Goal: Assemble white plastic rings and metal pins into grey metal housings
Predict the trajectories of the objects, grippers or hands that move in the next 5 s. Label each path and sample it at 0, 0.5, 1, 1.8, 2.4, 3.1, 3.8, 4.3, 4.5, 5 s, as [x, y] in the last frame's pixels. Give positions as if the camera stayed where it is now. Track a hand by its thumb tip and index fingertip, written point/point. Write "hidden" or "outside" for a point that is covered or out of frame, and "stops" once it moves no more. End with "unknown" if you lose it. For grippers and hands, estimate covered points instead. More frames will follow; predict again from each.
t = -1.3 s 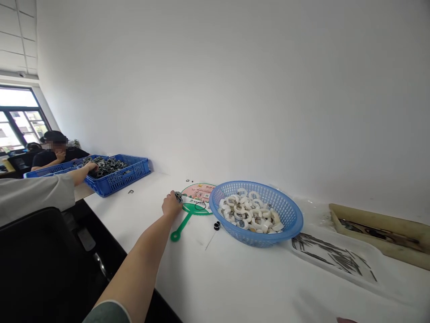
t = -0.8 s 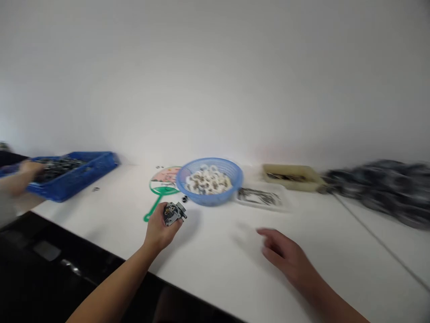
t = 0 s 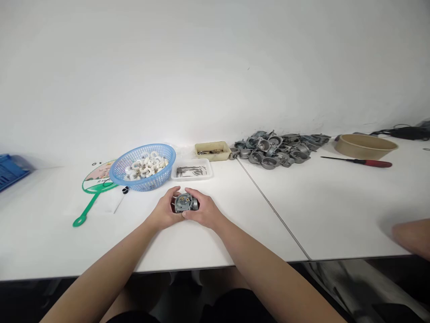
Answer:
left hand: [187, 215]/[180, 188] [142, 169]/[138, 162] [149, 177]/[153, 166] [142, 161]/[146, 156] [177, 195]/[181, 185] [180, 199]/[177, 187] [178, 201]/[181, 197] [181, 203]/[176, 200] [181, 204]/[177, 201] [181, 209]/[183, 192]

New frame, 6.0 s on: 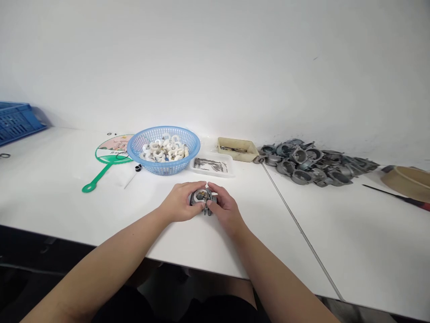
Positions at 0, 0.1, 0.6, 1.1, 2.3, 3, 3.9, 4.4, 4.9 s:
left hand: [202, 203]/[209, 184] [202, 203]/[208, 184] [202, 208]/[209, 186] [201, 209]/[203, 184] [199, 207]/[202, 183] [197, 206]/[204, 188] stops
right hand: [208, 200]/[208, 184] [209, 200]/[207, 187] [207, 199]/[204, 191] [207, 201]/[204, 194] [204, 205]/[203, 199] [205, 205]/[203, 197] [205, 205]/[203, 197] [205, 206]/[204, 197] [221, 196]/[222, 191]

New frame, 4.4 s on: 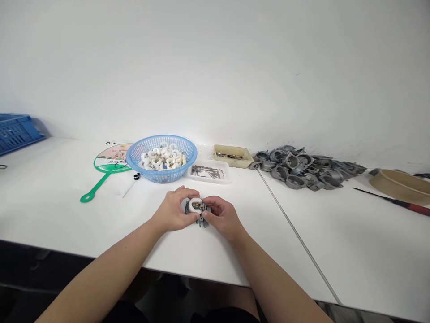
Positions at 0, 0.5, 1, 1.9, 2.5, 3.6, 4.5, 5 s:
right hand: [202, 212]/[201, 203] [217, 202]/[218, 197] [212, 169]/[210, 168] [196, 169]/[197, 167] [204, 166]/[199, 163] [214, 215]/[217, 213] [210, 222]/[208, 221] [210, 219]/[210, 220]

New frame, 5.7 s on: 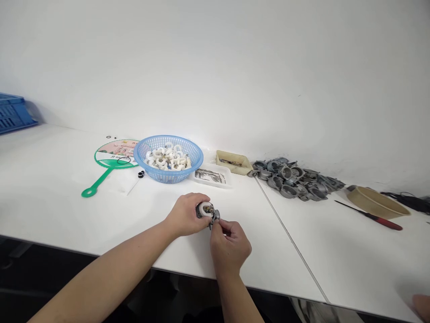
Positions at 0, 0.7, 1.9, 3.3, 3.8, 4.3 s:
right hand: [218, 222]/[217, 223] [215, 220]/[215, 222] [215, 219]/[215, 221] [214, 216]/[211, 217] [212, 213]/[216, 204] [212, 213]/[217, 195]

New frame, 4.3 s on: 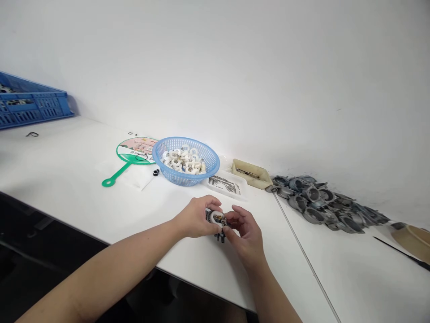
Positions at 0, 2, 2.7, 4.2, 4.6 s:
grey metal housing: [218, 222] hidden outside stops
left hand: [221, 229]/[221, 205] [218, 212]/[214, 205] [218, 211]/[214, 206] [206, 213]/[207, 218] [206, 214]/[207, 217]

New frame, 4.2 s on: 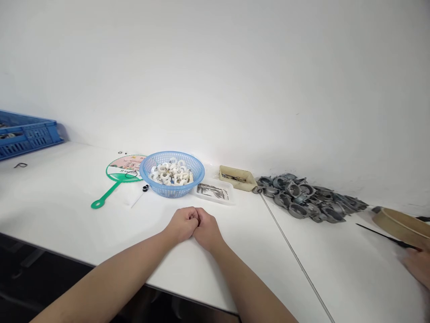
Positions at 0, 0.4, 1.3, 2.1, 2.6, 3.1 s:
right hand: [192, 225]/[189, 216] [194, 229]/[190, 220] [245, 234]/[233, 232] [395, 271]/[369, 248] outside [427, 260]/[400, 262]

